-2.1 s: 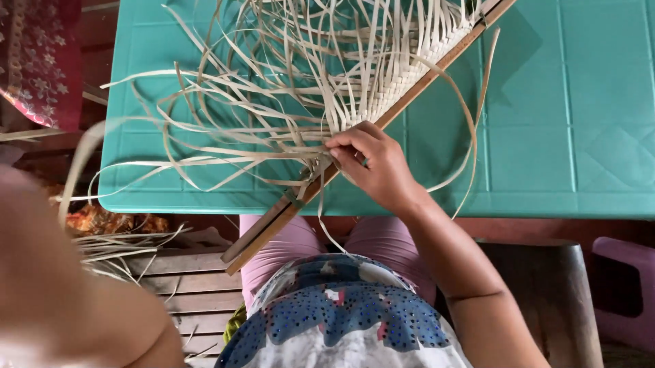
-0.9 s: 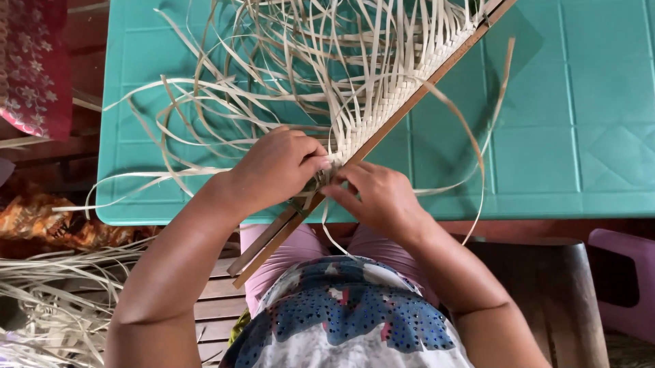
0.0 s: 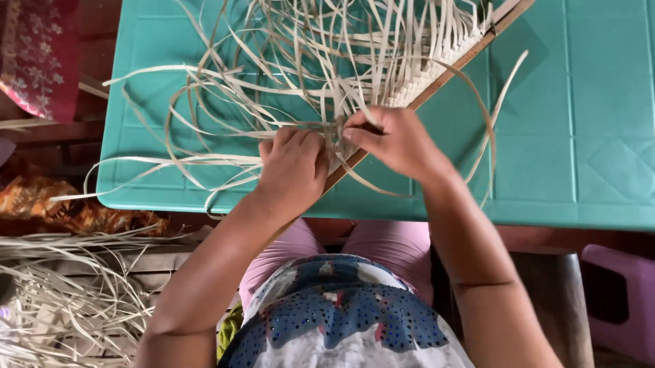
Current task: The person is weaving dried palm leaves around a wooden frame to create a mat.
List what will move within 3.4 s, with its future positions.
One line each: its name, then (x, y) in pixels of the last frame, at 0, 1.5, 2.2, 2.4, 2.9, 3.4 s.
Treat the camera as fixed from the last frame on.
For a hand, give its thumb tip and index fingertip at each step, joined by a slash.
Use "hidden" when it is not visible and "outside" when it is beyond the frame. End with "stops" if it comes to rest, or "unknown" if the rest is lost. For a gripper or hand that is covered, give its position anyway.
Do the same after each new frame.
palm-leaf weaving on a wooden frame: (381, 110) (373, 121) (381, 111) (381, 114) (377, 118) (376, 122)
left hand: (324, 155)/(319, 154) (331, 149)/(324, 157) (335, 153)/(315, 163) (338, 152)/(319, 163) (340, 148)/(325, 156) (344, 148)/(326, 162)
right hand: (350, 138)/(345, 131) (342, 176)/(346, 175) (348, 136)/(351, 130) (343, 137)/(350, 137) (417, 159)/(408, 147) outside/(629, 83)

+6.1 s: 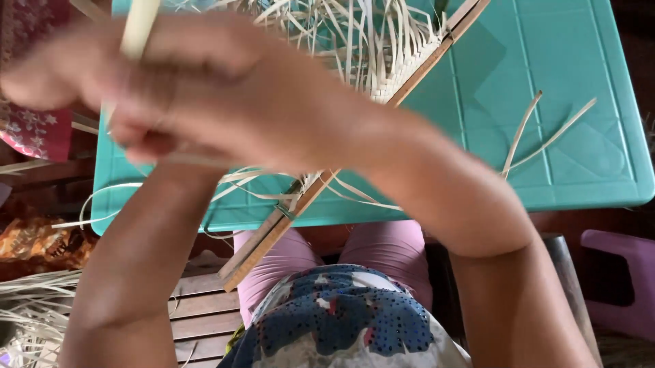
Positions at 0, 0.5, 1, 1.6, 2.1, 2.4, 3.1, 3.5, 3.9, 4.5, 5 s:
palm-leaf weaving on a wooden frame: (377, 100) (360, 108) (359, 112) (354, 125) (355, 126) (354, 127) (353, 125) (355, 118) (353, 125) (355, 123) (349, 126)
left hand: (163, 141)/(170, 129) (301, 166)/(303, 162) (300, 161)/(301, 160) (305, 162)/(301, 165) (306, 159)/(301, 169) (308, 162)/(305, 166) (308, 162)/(306, 164) (306, 162)/(303, 167) (312, 156)/(305, 166) (312, 160)/(308, 165) (318, 154)/(302, 167)
right hand: (159, 105)/(118, 58) (313, 143)/(314, 140) (306, 145)/(315, 137) (308, 181)/(308, 177) (314, 192)/(321, 187) (324, 187)/(334, 184) (348, 170)/(357, 169) (322, 114)/(335, 125) (338, 101)/(334, 104) (324, 158)/(334, 162) (361, 154)/(358, 149)

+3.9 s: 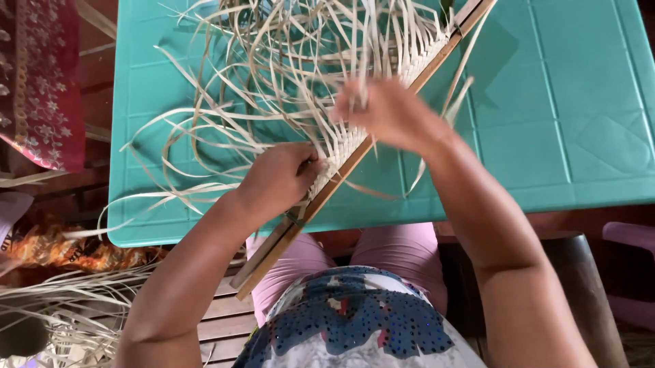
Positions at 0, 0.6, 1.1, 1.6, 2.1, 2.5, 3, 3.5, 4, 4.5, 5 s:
left hand: (320, 161)/(313, 171) (320, 164)/(316, 169) (326, 158)/(310, 172) (331, 160)/(308, 175) (326, 163)/(306, 174) (330, 158)/(310, 173) (334, 157)/(309, 169) (335, 156)/(324, 169) (338, 160)/(323, 166) (326, 98)/(321, 103) unknown
right hand: (344, 104)/(341, 108) (333, 162)/(342, 166) (371, 158)/(366, 153) (344, 173)/(350, 182) (393, 65)/(378, 80) (326, 135)/(351, 146) (366, 190)/(362, 176) (636, 45)/(618, 77) (349, 142)/(326, 100) (358, 111)/(337, 98) (366, 187)/(362, 174)

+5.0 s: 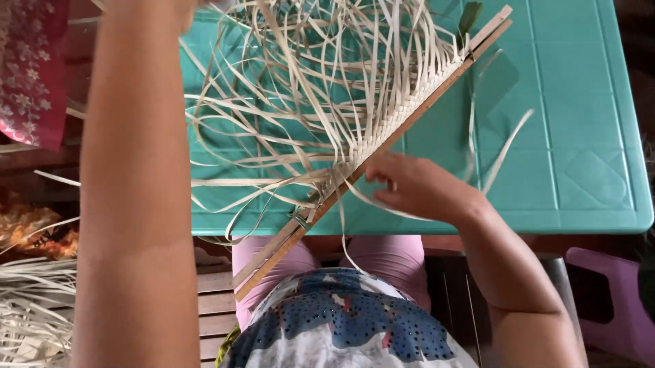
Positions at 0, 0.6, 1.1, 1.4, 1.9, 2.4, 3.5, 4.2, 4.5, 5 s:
palm-leaf weaving on a wooden frame: (370, 133) (366, 132) (371, 131) (376, 132) (378, 151) (416, 123) (381, 127) (379, 133) stops
right hand: (376, 193)/(372, 180) (346, 150)/(339, 148) (337, 160)/(357, 157) (330, 148)/(376, 157) (331, 123)/(317, 142) (135, 132)/(201, 115) (344, 157)/(348, 151) (334, 183)/(343, 185) (331, 189)/(341, 188) (335, 190)/(343, 196)

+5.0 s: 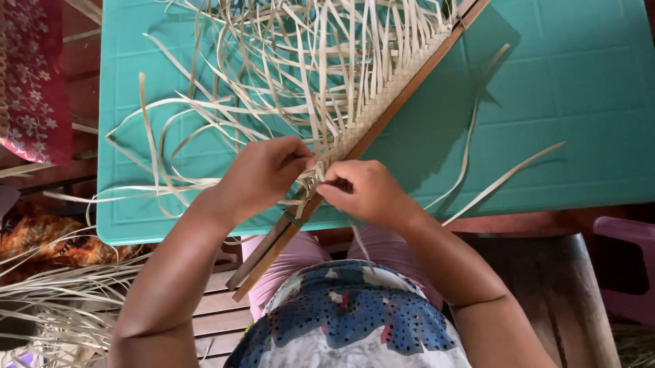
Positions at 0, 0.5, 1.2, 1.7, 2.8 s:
right hand: (322, 186)/(331, 191) (327, 125)/(319, 132) (319, 173)/(328, 165) (366, 169)/(371, 159) (343, 92)/(337, 100)

